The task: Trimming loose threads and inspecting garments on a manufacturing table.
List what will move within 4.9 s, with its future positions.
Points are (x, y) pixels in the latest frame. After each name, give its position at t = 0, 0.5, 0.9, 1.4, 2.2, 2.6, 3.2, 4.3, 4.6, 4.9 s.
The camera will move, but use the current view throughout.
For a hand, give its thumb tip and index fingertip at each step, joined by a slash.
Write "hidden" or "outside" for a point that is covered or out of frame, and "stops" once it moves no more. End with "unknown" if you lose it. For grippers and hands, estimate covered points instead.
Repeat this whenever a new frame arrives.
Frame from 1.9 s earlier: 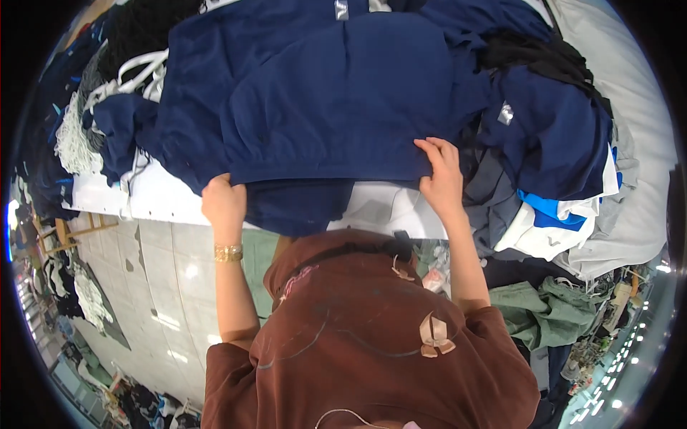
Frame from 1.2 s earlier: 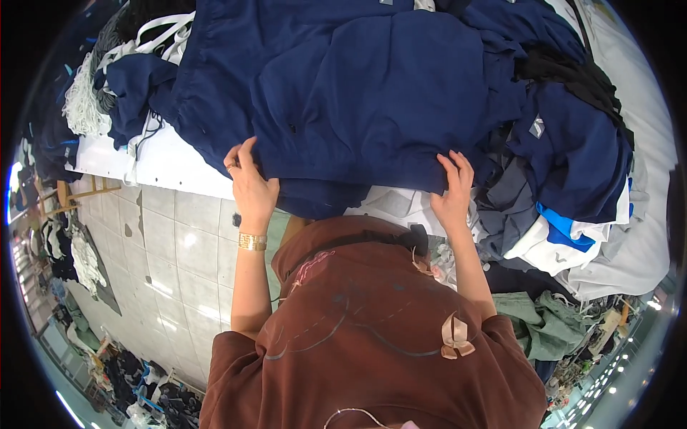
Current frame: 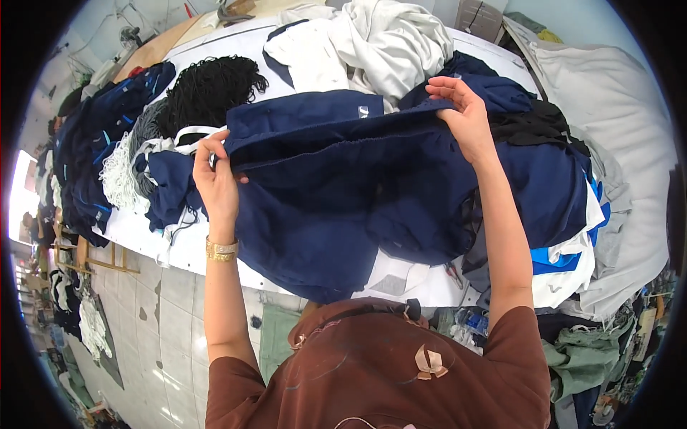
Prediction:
navy shorts: (338, 145) (311, 59) (328, 92) (430, 152) (295, 183) (279, 142) stops
navy shorts with silver logo: (421, 220) (421, 220) (421, 220) (421, 220) (421, 220) (421, 201) (368, 209) (372, 215) (392, 218) (385, 207)
left hand: (219, 153)/(222, 147) (191, 9)/outside (169, 102)/(147, 91) (308, 241)/(282, 232) (241, 220)/(221, 199) (291, 215)/(272, 184) (302, 224)/(294, 217) (340, 230)/(326, 201) (66, 342)/(40, 319) (398, 228)/(393, 217)
right hand: (440, 106)/(429, 84) outside outside outside (313, 163)/(316, 140) (440, 203)/(457, 207) (370, 237)/(371, 219) (380, 203)/(382, 200) (433, 198)/(436, 191) (420, 216)/(422, 207)

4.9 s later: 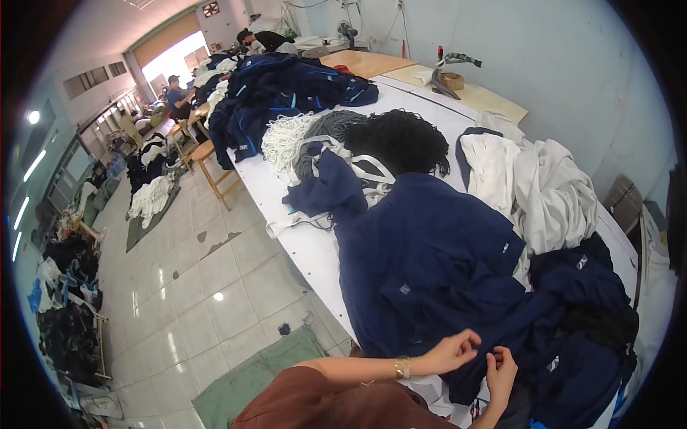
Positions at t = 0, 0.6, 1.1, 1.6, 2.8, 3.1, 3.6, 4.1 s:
navy shorts with silver logo: (472, 332) (470, 343) (453, 313) (426, 335) (409, 344) (422, 341) (428, 338) (430, 340)
left hand: (474, 353)/(476, 343) (470, 380)/(480, 350) (425, 243)/(428, 243) (384, 293)/(371, 286) (358, 322)/(365, 290) (363, 330)/(375, 290) (364, 313)/(376, 291) (358, 305)/(371, 292)
right hand: (490, 355)/(496, 350) (488, 363)/(491, 356) (516, 333)/(524, 326) (404, 362)/(415, 358) (441, 357)/(445, 353) (477, 346)/(477, 341) (496, 347)/(495, 337) (503, 351)/(502, 343)

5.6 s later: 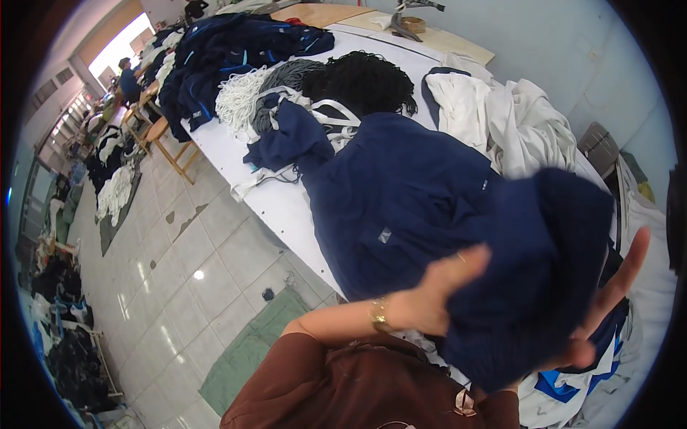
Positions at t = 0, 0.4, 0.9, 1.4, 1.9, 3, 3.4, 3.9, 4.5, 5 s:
navy shorts with silver logo: (429, 231) (429, 231) (429, 231) (429, 231) (429, 231) (458, 257) (453, 261) (453, 266) (456, 267) (448, 273)
navy shorts with silver logo: (531, 273) (273, 88) (316, 120) stops
crumpled navy garment: (521, 269) (521, 269) (521, 269) (576, 225) (562, 230) stops
left hand: (466, 325)/(479, 257) (253, 14)/(231, 6) (394, 184)/(406, 168) (422, 256)/(432, 239) (361, 233)/(358, 220) (426, 284)/(438, 264) (405, 291)/(417, 251) (405, 301)/(424, 258) (412, 289)/(429, 253) (401, 257)/(403, 247)
right hand: (585, 357)/(630, 232) (548, 289)/(578, 274) (494, 308)/(513, 306) (576, 237)/(581, 215) (461, 321)/(466, 305) (527, 315)/(535, 309) (513, 280)/(519, 273) (449, 298)/(448, 292) (502, 288)/(501, 284) (489, 292)/(490, 292)

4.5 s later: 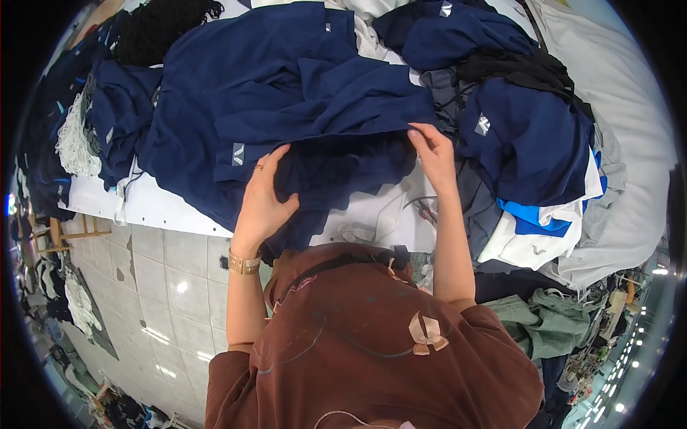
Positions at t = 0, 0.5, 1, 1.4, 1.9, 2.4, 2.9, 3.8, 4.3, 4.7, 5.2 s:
navy shorts with silver logo: (333, 139) (332, 149) (330, 158) (322, 157) (316, 148) (317, 148) (312, 141) (294, 150) (294, 150) (294, 150) (311, 150)
red-handled thread snips: (426, 212) (426, 212) (422, 216) (400, 188) (392, 179) (369, 147) (345, 143) (357, 123) (347, 106) (358, 124) (369, 161)
left hand: (295, 197)/(287, 147) (263, 171)/(256, 160) (272, 163)/(266, 158) (291, 168)/(286, 162) (362, 203)/(348, 157) (324, 172)/(329, 168) (295, 155)/(307, 153) (253, 160)/(262, 152) (196, 297)/(201, 301) (214, 140)/(208, 131) (332, 184)/(341, 187)
right hand: (410, 132)/(407, 127) (398, 143)/(401, 141) (421, 225)/(429, 215) (402, 182)/(398, 178) (379, 195)/(385, 189) (352, 163)/(359, 159) (344, 151)/(348, 131) (362, 121)/(358, 116) (336, 101)/(342, 104) (346, 119)/(354, 116) (358, 166)/(370, 156)

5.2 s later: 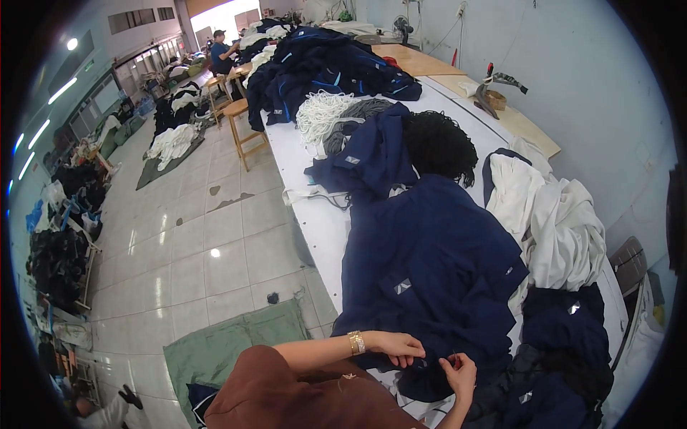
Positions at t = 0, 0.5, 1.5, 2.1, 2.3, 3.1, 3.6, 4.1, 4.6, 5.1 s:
navy shorts with silver logo: (435, 327) (437, 327) (452, 329) (450, 328) (448, 330) (456, 328) (457, 328) (453, 330) (445, 336) (444, 336)
red-handled thread snips: (455, 364) (456, 350) (463, 360) (460, 357) (458, 359) (448, 345) (447, 345) (465, 352) (467, 364) (450, 395)
left hand: (424, 355)/(421, 362) (427, 350)/(426, 353) (425, 296)/(453, 316) (433, 333)/(439, 332) (434, 343)/(439, 334) (434, 317)/(446, 336) (435, 322)/(445, 341) (428, 310)/(444, 326) (427, 298)/(427, 306) (421, 327)/(420, 327)
right hand: (441, 361)/(452, 362) (444, 347)/(449, 349) (451, 355)/(468, 344) (448, 351)/(460, 341) (448, 352)/(459, 343) (443, 348)/(453, 346) (442, 348)/(453, 345) (458, 352)/(465, 346) (454, 353)/(463, 354) (447, 387)/(447, 390)

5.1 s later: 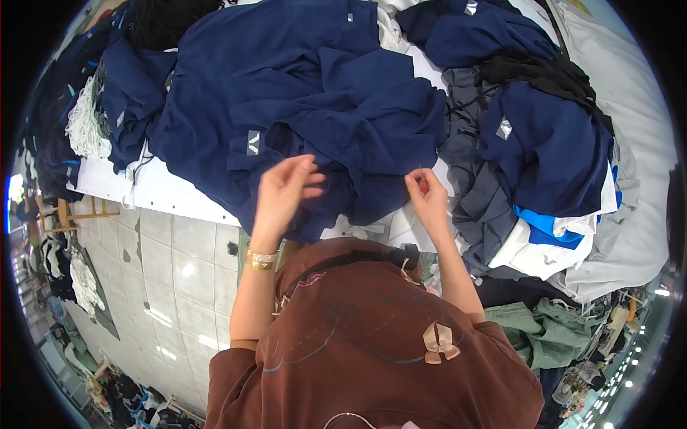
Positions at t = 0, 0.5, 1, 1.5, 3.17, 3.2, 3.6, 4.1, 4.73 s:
red-handled thread snips: (421, 182) (397, 149) (400, 149) (390, 152) (381, 164) (383, 162) (379, 164) (384, 160) (374, 171)
left hand: (308, 161)/(312, 158) (340, 146)/(346, 155) (348, 153)/(347, 165) (346, 147)/(353, 150) (342, 148)/(359, 160) (341, 147)/(358, 159) (344, 152)/(358, 159) stops
right hand: (408, 179)/(412, 179) (383, 146)/(376, 145) (383, 148)/(373, 148) (387, 151)/(384, 138) (371, 172)/(382, 163) (372, 171)/(383, 163) (374, 171)/(386, 159) (371, 173)/(382, 159) (368, 176)/(379, 168)

